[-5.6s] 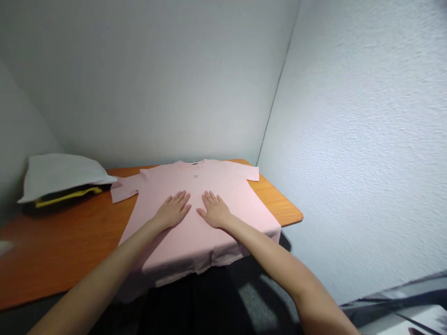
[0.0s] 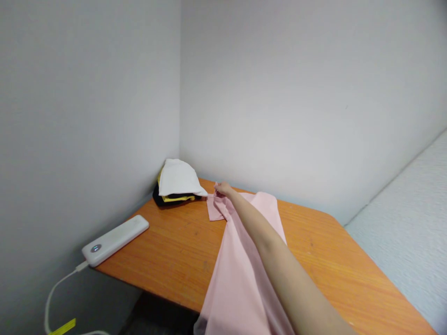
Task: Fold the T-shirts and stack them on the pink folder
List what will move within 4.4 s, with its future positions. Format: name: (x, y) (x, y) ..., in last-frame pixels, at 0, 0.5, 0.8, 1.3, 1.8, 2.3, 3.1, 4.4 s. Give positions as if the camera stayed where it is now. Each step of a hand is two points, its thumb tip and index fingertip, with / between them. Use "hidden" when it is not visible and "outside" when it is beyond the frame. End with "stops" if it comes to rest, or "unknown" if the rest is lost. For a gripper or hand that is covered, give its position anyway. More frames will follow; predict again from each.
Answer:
pink T-shirt: hidden (250, 254) (248, 252) (252, 248) (250, 243) (251, 239) (251, 245) (259, 252)

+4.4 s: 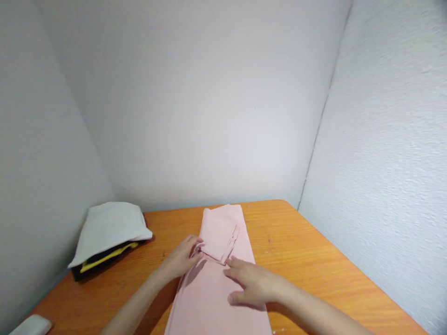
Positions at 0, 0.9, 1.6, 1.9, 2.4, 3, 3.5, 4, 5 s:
pink T-shirt: (220, 279) (219, 279) (221, 301) (221, 299) (220, 303) (217, 306) (217, 306) (217, 306) (219, 291)
left hand: (202, 254)/(204, 244) (185, 253)/(196, 245) (174, 321)/outside outside outside (207, 305)/(208, 278) outside/(206, 309) outside unknown
right hand: (230, 300)/(224, 272) (218, 225)/(223, 215) (240, 273)/(240, 250) (236, 286)/(238, 258) (234, 288)/(238, 258) outside outside outside unknown

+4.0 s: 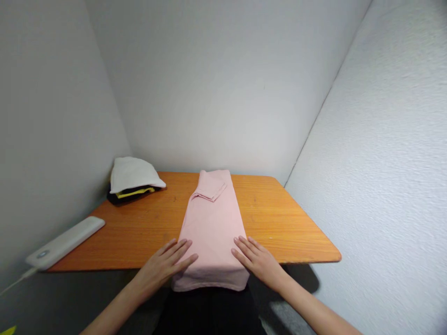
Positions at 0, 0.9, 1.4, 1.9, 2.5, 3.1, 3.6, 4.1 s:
pink T-shirt: (212, 228) (215, 220) (216, 216) (216, 222) (214, 219) (214, 219) (214, 219) (216, 237)

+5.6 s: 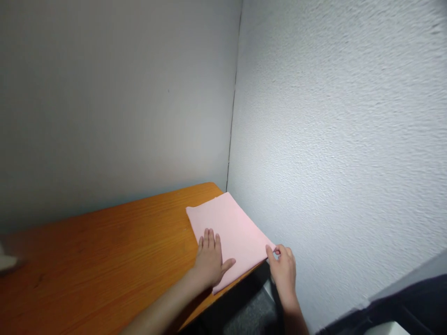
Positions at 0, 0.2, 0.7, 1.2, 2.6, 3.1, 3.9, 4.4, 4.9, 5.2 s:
left hand: (234, 260)/(218, 237) (237, 258)/(219, 236) (243, 283)/(228, 250) (209, 301)/(219, 267) (209, 293)/(221, 267) (210, 294)/(221, 267) stops
right hand: (269, 247)/(273, 255) (272, 245)/(277, 245) (237, 256)/(245, 240) outside outside outside outside outside outside outside

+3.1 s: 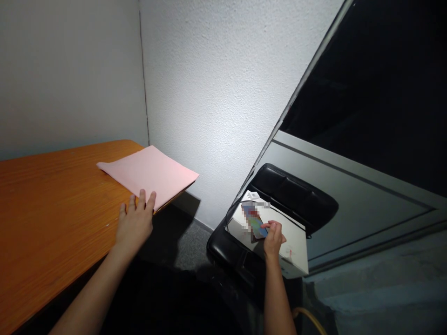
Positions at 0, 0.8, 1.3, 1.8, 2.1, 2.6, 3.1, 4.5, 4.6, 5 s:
right hand: (274, 226)/(269, 224) (277, 227)/(270, 227) (269, 222)/(261, 223) (267, 219)/(258, 220) (274, 221)/(265, 223) (289, 228)/(278, 226) (288, 228)/(278, 228) (280, 224)/(275, 225) stops

